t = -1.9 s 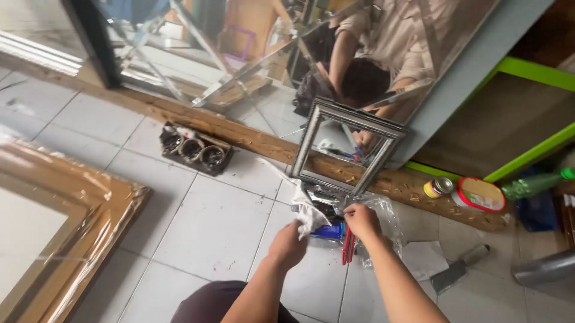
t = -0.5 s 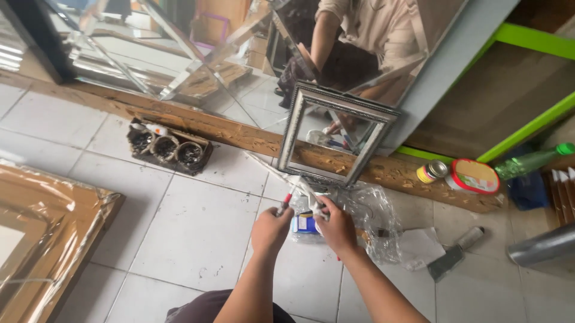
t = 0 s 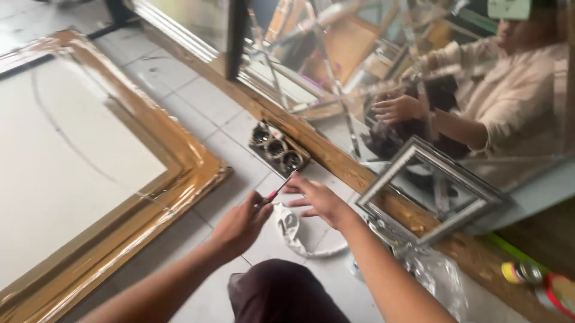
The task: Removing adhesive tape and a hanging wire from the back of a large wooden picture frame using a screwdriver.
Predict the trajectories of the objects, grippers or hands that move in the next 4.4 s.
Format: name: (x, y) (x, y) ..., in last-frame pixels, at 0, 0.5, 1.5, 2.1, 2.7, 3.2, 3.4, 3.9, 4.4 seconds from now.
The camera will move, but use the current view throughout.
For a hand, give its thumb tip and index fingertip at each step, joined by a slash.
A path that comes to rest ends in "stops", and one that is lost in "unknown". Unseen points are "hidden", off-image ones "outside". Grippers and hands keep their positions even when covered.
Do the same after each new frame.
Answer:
screwdriver with red collar: (272, 195) (198, 231) (154, 217) (172, 238) (233, 188) (178, 207) (180, 204) (168, 226) (164, 229)
left hand: (270, 205)/(262, 207) (195, 245)/(192, 236) (152, 235)/(156, 231) (156, 253)/(170, 236) (146, 235)/(153, 245) (162, 243)/(166, 235) (163, 244)/(167, 238) (164, 246)/(168, 236) (168, 246)/(170, 235)
right hand: (291, 172)/(285, 184) (202, 218)/(199, 216) (174, 240)/(171, 237) (171, 233)/(165, 241) (242, 175)/(233, 182) (170, 216)/(171, 213) (171, 214)/(179, 202) (159, 236)/(154, 222) (152, 230)/(146, 238)

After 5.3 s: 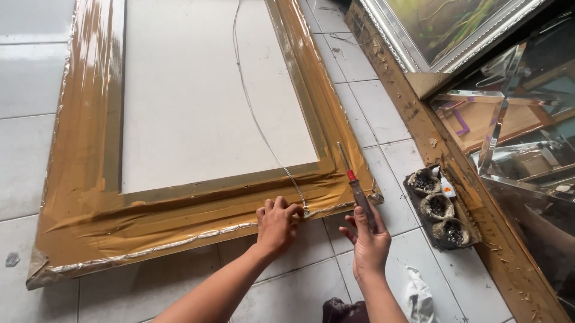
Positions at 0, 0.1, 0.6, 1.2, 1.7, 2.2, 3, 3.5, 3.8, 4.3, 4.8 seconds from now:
screwdriver with red collar: (354, 182) (347, 184) (332, 204) (328, 203) (324, 203) (316, 199) (314, 197) (313, 197) (318, 197) (305, 203) (308, 201)
left hand: (291, 223)/(300, 217) (296, 222)/(302, 218) (285, 234)/(300, 219) (284, 237)/(299, 217) (284, 240)/(299, 216) stops
right hand: (358, 212)/(359, 201) (359, 207)/(355, 200) (333, 203)/(339, 200) (325, 201)/(333, 198) (321, 197)/(339, 199) (312, 192)/(336, 199) (302, 193)/(323, 195) (312, 202)/(316, 194) (315, 182)/(334, 187) (302, 198)/(309, 191) (297, 190)/(323, 169)

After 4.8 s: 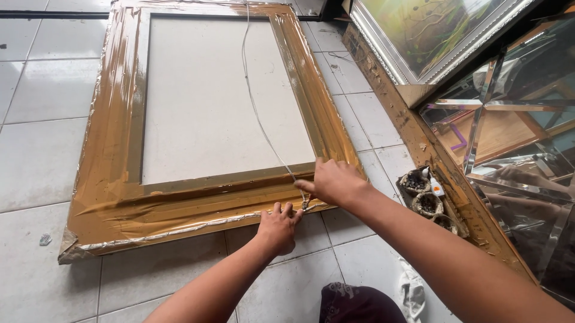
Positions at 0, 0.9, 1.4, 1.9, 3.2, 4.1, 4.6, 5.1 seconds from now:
right hand: (297, 183)/(321, 167) (299, 194)/(307, 176) (302, 194)/(314, 185) (314, 196)/(315, 185) (303, 194)/(312, 186) (287, 195)/(292, 161) (304, 198)/(312, 192) (295, 185)/(298, 168)

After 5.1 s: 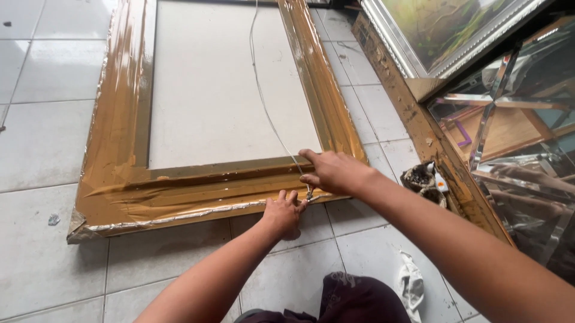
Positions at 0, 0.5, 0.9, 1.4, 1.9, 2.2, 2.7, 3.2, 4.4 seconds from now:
right hand: (302, 175)/(305, 158) (315, 184)/(327, 179) (312, 188)/(292, 177) (306, 186)/(313, 185) (311, 183)/(312, 171) (318, 178)/(329, 176) (316, 186)/(302, 172) (323, 178)/(330, 176) (317, 185)/(308, 186)

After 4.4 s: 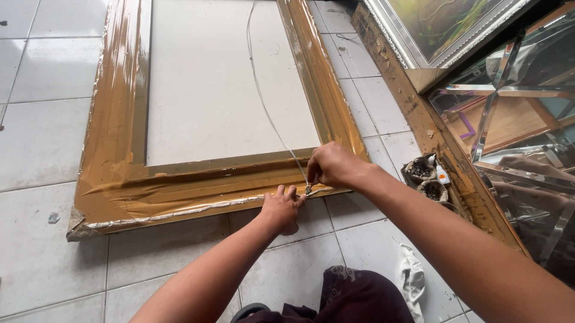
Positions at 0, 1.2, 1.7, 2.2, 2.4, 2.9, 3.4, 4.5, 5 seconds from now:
screwdriver with red collar: (315, 178) (312, 182) (317, 179) (318, 180) (320, 179) (319, 175) (318, 176) (323, 181) (351, 174)
left hand: (292, 225)/(301, 197) (290, 224)/(302, 198) (288, 221)/(301, 198) (287, 222)/(300, 198) (287, 221)/(301, 198) (289, 224)/(300, 198) (287, 221)/(301, 198) (289, 224)/(301, 199) (293, 208)/(301, 202)
right hand: (317, 179)/(308, 181) (308, 170)/(322, 138) (319, 180)/(317, 177) (309, 167)/(332, 171) (320, 176)/(327, 174) (314, 185)/(316, 138) (317, 180)/(316, 176) (337, 177)/(318, 186) (351, 191)/(347, 187)

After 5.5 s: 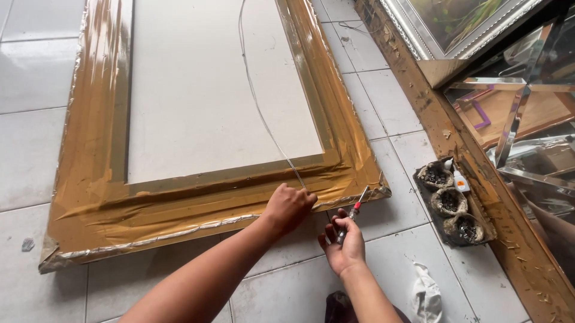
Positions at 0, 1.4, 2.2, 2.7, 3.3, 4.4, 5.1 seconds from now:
large taped wooden picture frame: (218, 70) (218, 70) (218, 70) (218, 70) (177, 56) (145, 60) (156, 63)
screwdriver with red collar: (354, 210) (335, 206) (430, 236) (362, 156) (316, 179) (275, 180) hidden
left hand: (306, 201)/(303, 202) (320, 220)/(327, 240) (268, 218)/(281, 226) (232, 219)/(242, 230) (150, 208)/(157, 224) (266, 143)/(231, 108) (259, 183)/(223, 139)
right hand: (339, 223)/(343, 211) (323, 226)/(323, 226) (399, 234)/(406, 229) (357, 172)/(370, 163) (303, 194)/(317, 188) (260, 203)/(256, 199) unknown

